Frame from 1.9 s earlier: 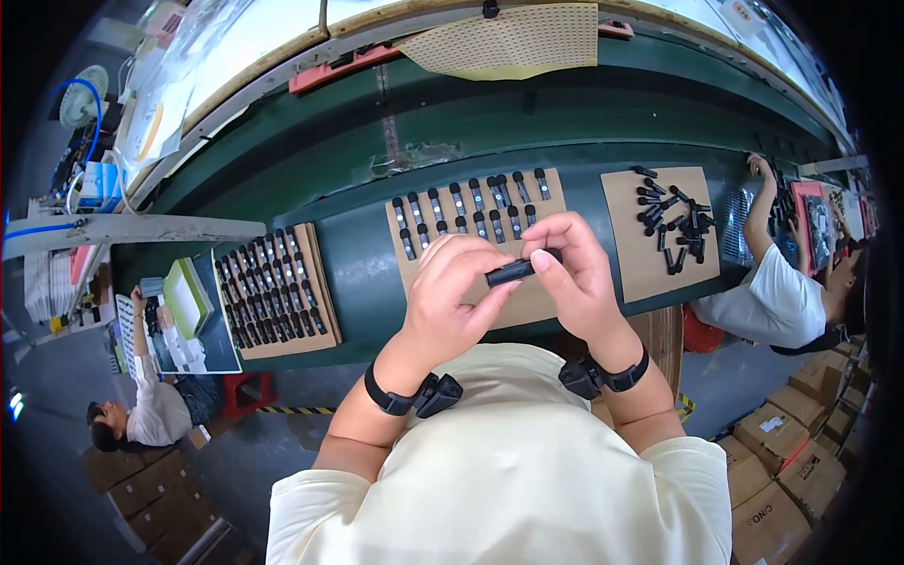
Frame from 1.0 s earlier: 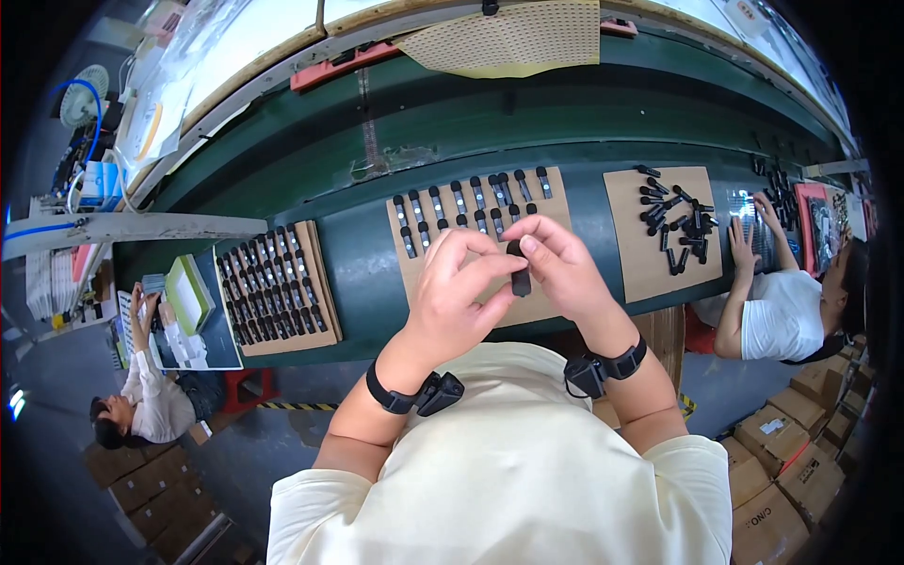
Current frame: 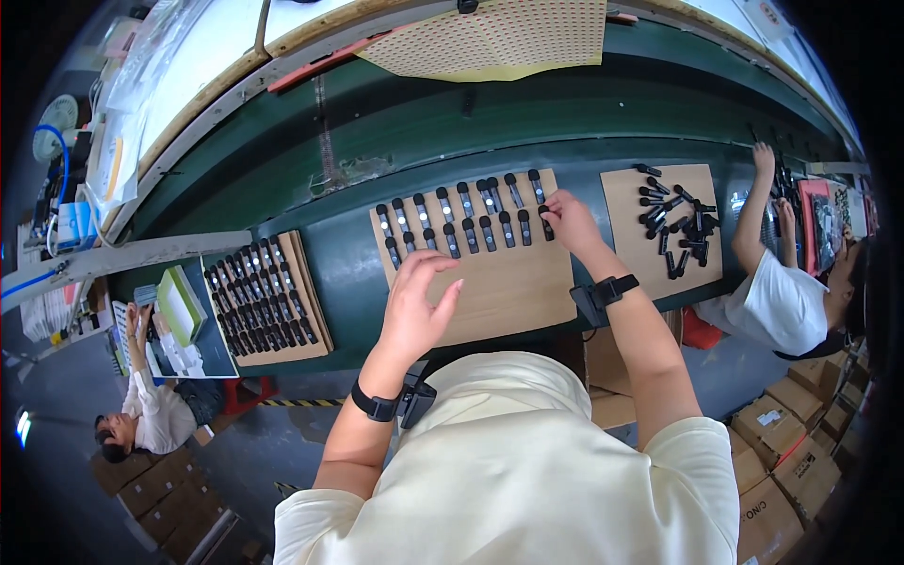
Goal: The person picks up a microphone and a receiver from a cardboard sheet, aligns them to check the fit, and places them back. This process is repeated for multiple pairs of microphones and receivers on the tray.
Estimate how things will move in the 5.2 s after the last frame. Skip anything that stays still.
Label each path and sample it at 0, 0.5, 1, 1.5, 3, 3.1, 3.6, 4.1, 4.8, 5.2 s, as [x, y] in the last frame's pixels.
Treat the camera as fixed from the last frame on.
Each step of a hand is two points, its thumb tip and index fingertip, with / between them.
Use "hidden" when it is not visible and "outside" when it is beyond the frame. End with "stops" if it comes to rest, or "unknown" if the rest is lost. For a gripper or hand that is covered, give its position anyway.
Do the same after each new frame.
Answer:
small black clip-on microphone: hidden hidden hidden hidden [430, 337] [418, 358] [385, 404] [401, 384] [396, 341] [409, 302]
left hand: [456, 285]/[452, 265] [456, 245]/[453, 228] [469, 240]/[468, 230] [455, 273]/[452, 264] [413, 340]/[411, 319] [414, 359]/[412, 337] [394, 383]/[383, 376] [406, 369]/[398, 360] [413, 354]/[397, 313] [418, 307]/[412, 300]
right hand: [544, 216]/[549, 206] [554, 219]/[561, 207] [641, 203]/[646, 195] [491, 120]/[482, 102] [466, 330]/[468, 302] [452, 355]/[458, 324] [414, 381]/[411, 356] [424, 357]/[422, 333] [421, 320]/[409, 285] [484, 306]/[480, 274]

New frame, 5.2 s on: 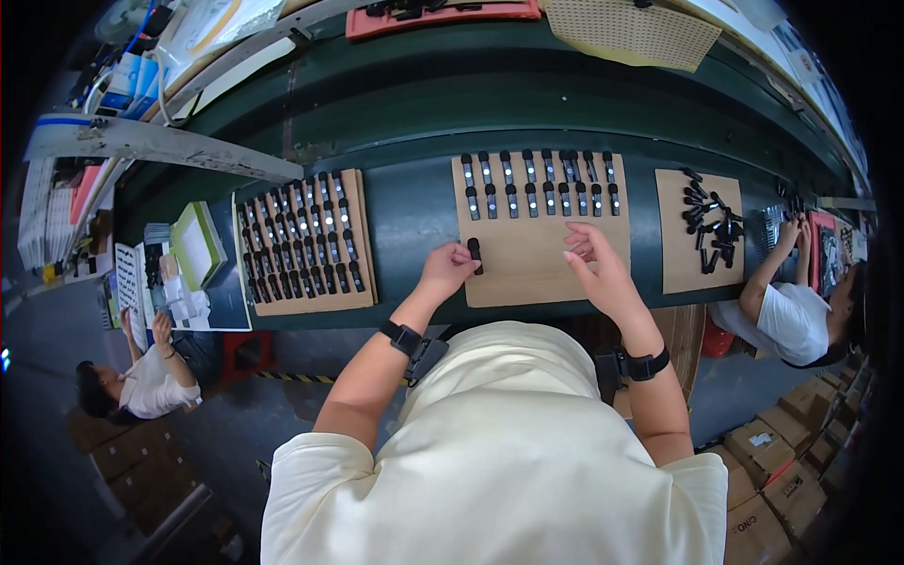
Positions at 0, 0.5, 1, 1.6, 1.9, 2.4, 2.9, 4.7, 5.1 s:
small black clip-on microphone: [475, 256] [477, 240] stops
small black clip-on microphone: hidden hidden hidden hidden [697, 238] [663, 213] [581, 271] [555, 290] [554, 288]
left hand: [477, 264]/[471, 257] [480, 248]/[471, 244] [478, 246]/[467, 241] [469, 223]/[459, 223] [483, 214]/[478, 213] [524, 222]/[521, 215] [544, 287]/[553, 254] [534, 298]/[536, 271] [532, 287]/[543, 266]
right hand: [568, 258]/[567, 227] [577, 259]/[576, 232] [586, 263]/[586, 238] [677, 249]/[681, 249] [690, 244]/[696, 246] [661, 228]/[659, 219] [567, 288]/[566, 258] [552, 300]/[561, 275] [551, 299]/[557, 278]

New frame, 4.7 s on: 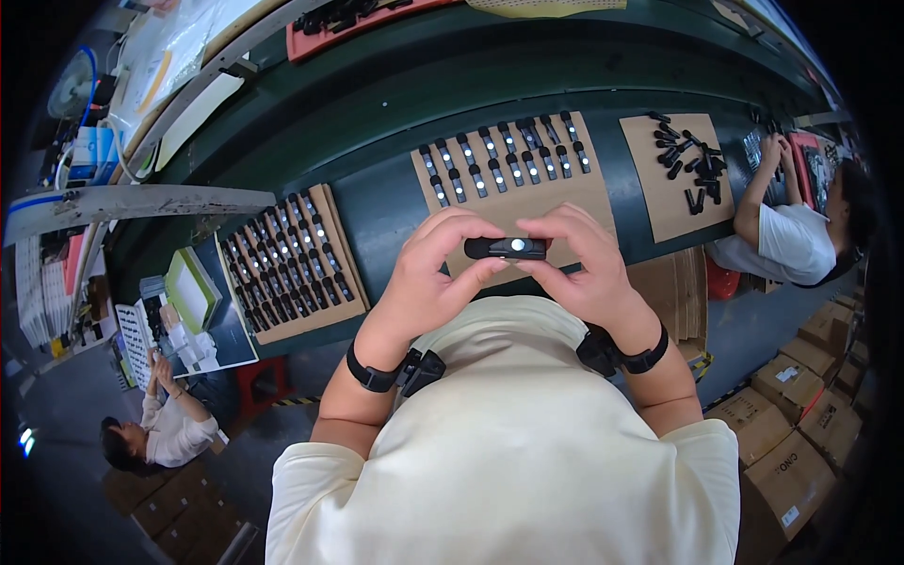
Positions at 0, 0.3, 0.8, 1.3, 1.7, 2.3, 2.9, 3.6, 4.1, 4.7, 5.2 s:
small black clip-on microphone: [506, 247] [506, 246] [477, 224] [470, 220] stops
small black clip-on microphone: hidden hidden hidden hidden hidden hidden [577, 85] [515, 221] [499, 255] [490, 243] [463, 237]
left hand: [501, 266]/[497, 238] [500, 256]/[507, 233] [420, 221]/[421, 217] [430, 221]/[435, 217] [427, 221]/[434, 220] [380, 236]/[389, 245] [417, 183]/[434, 191] [499, 245]/[500, 215] [480, 265]/[474, 238] [479, 257]/[468, 228] [482, 252]/[469, 223]
right hand: [522, 265]/[522, 235] [520, 264]/[517, 239] [494, 241]/[485, 229] [485, 246]/[478, 239] [506, 226]/[496, 215] [576, 82]/[568, 68] [589, 99]/[585, 95] [537, 243]/[535, 212] [515, 264]/[508, 233] [510, 252]/[507, 227] [493, 243]/[483, 212]

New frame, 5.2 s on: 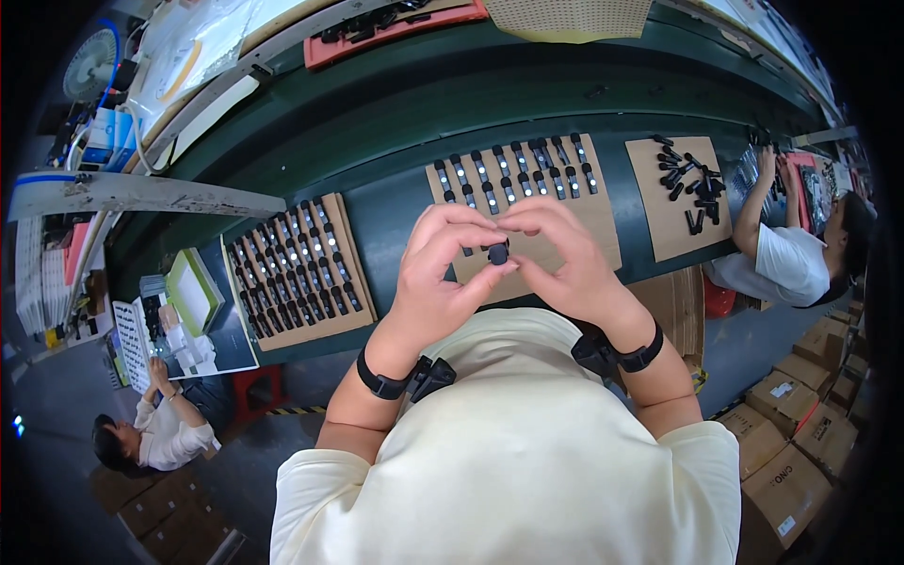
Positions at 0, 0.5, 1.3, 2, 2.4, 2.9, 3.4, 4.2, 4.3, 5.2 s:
small black clip-on microphone: [497, 250] [509, 233] [499, 230] stops
small black clip-on microphone: hidden hidden [557, 84] [557, 84] [557, 84] [553, 107] [541, 139] [536, 162] [531, 174] [478, 282]
small black clip-on microphone: hidden hidden [623, 81] [623, 81] [623, 81] hidden hidden [608, 157] [605, 173] [566, 276]
left hand: [505, 266]/[496, 238] [479, 242]/[469, 220] [451, 254]/[443, 239] [420, 231]/[406, 219] [426, 214]/[413, 197] [505, 173]/[499, 142] [524, 182]/[520, 166] [529, 201]/[520, 175] [525, 214]/[515, 185] [485, 292]/[477, 262]
right hand: [514, 259]/[507, 228] [520, 252]/[517, 233] [511, 258]/[503, 250] [588, 186]/[583, 173] [556, 107]/[547, 92] [543, 131]/[538, 124] [580, 106]/[583, 97] [606, 187]/[605, 167] [603, 207]/[604, 182] [556, 289]/[571, 256]

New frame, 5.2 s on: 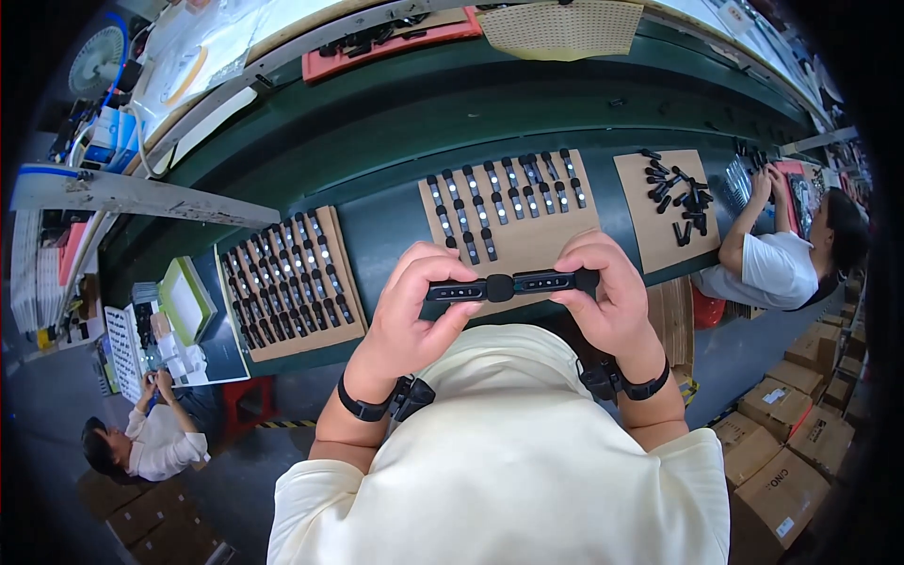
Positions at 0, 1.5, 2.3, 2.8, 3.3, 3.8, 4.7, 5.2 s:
small black clip-on microphone: [470, 290] [496, 259] [510, 245] [506, 236] stops
small black clip-on microphone: [555, 281] [520, 264] [525, 243] [522, 234] stops
small black clip-on microphone: hidden [571, 89] [571, 89] [571, 89] [571, 89] [555, 92] [603, 113] [617, 110]
small black clip-on microphone: hidden hidden [616, 95] [616, 95] [616, 95] [616, 95] [593, 111] [618, 147]
left hand: [477, 301]/[469, 272] [492, 274]/[498, 247] [512, 278]/[516, 267] [514, 265]/[515, 254] [507, 258]/[507, 244] [513, 216]/[511, 200] [557, 205]/[552, 188] [562, 207]/[552, 186]
right hand: [546, 297]/[560, 264] [522, 285]/[518, 264] [537, 272]/[532, 263] [532, 264]/[523, 255] [582, 175]/[579, 158] [550, 111]/[546, 98] [593, 118]/[586, 104] [615, 166]/[612, 154]

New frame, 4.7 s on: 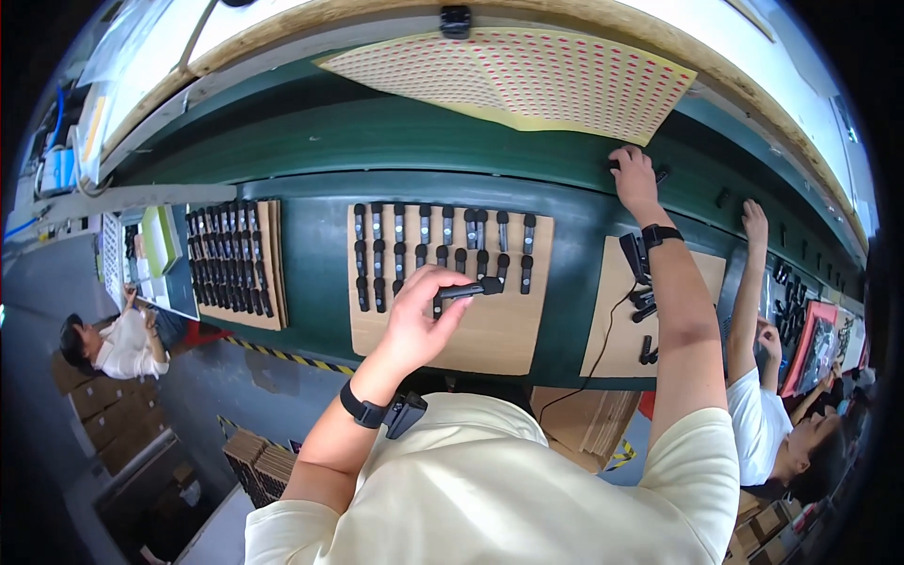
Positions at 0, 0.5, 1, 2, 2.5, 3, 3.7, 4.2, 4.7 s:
small black clip-on microphone: [470, 290] [416, 346] [272, 487] [275, 459] [305, 466] [424, 342] [457, 304] [459, 294] [454, 303]
small black clip-on microphone: [616, 164] [567, 272] [399, 460] [360, 477] [345, 449] [466, 350] [477, 312] [478, 302] [473, 306]
left hand: [464, 301]/[463, 282] [450, 321]/[445, 294] [375, 397]/[360, 379] [342, 392]/[339, 388] [366, 405]/[364, 404] [438, 339]/[440, 327] [461, 336]/[467, 327] [462, 329]/[469, 319] [443, 309]/[443, 301]
right hand: [616, 169]/[616, 150] [572, 276]/[580, 256] [447, 419]/[462, 401] [419, 430]/[429, 435] [400, 402]/[384, 397] [476, 349]/[478, 335] [487, 337]/[482, 329] [489, 326]/[484, 315] [553, 171]/[544, 149]

